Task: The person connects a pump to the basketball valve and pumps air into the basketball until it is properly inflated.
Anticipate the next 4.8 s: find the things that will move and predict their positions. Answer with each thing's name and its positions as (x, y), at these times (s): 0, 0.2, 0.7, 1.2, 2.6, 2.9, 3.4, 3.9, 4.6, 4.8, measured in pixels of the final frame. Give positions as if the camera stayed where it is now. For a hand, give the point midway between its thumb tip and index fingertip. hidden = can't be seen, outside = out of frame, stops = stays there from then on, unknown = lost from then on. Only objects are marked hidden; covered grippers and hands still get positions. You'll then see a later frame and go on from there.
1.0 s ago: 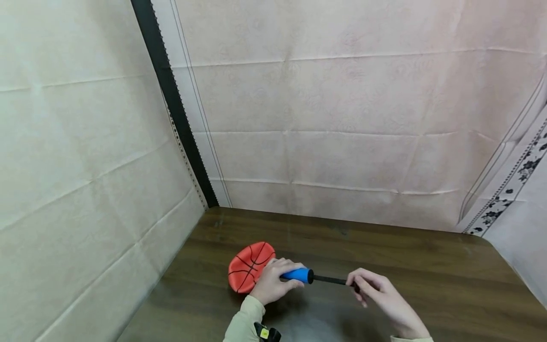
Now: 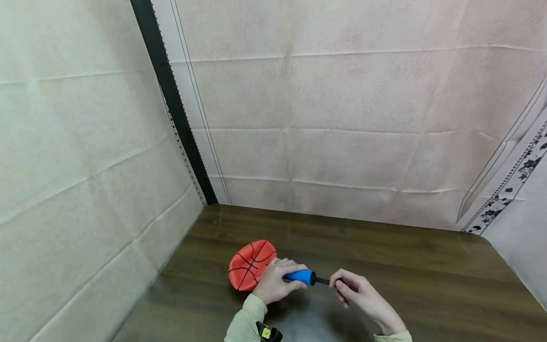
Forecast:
right hand: (332, 286) (320, 288) (316, 289) (318, 291) (324, 291) (351, 286) (321, 283) (340, 281) (321, 281) (332, 280)

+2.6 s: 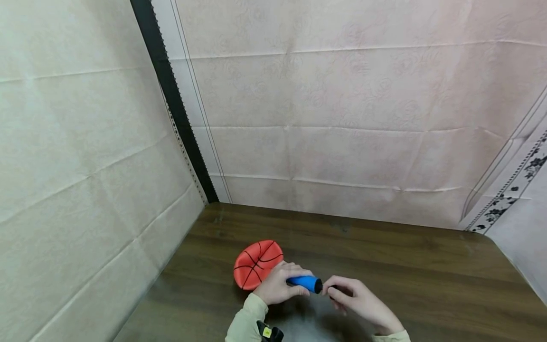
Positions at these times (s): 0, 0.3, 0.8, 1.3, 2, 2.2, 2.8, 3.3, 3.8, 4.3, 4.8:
left hand: (310, 284) (303, 276) (310, 280) (304, 275) (312, 280) (307, 276) (310, 279) (310, 280) (308, 279) (305, 273) (315, 278)
right hand: (326, 292) (353, 286) (323, 284) (342, 281) (323, 281) (334, 280) (326, 282) (320, 281) (324, 279) (357, 278) (323, 278)

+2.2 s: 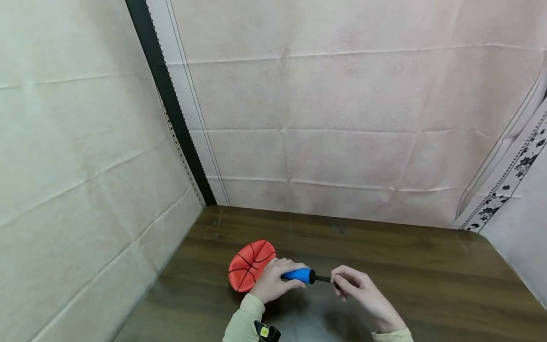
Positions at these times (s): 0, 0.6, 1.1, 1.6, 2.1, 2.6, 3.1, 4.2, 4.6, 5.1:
right hand: (331, 280) (324, 282) (317, 281) (321, 279) (354, 277) (321, 278) (354, 272) (351, 277) (322, 281) (341, 278)

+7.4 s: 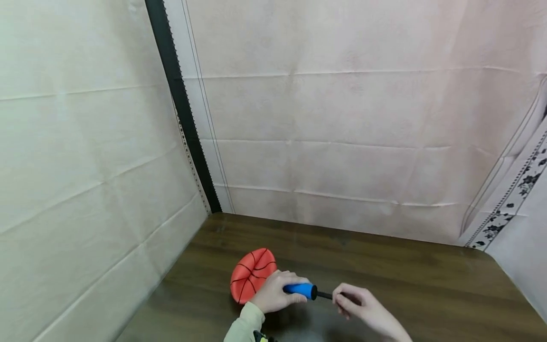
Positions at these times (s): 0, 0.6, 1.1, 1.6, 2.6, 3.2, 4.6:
small orange basketball: (253, 275) (262, 277) stops
blue and black hand pump: (303, 290) (312, 287) (314, 288) (313, 283) (314, 284) (316, 287) (316, 288)
left hand: (307, 290) (317, 288) (318, 289) (317, 284) (319, 285) (319, 288) (320, 289)
right hand: (332, 300) (329, 288) (338, 290) (350, 287) (352, 287) (330, 288) (331, 294)

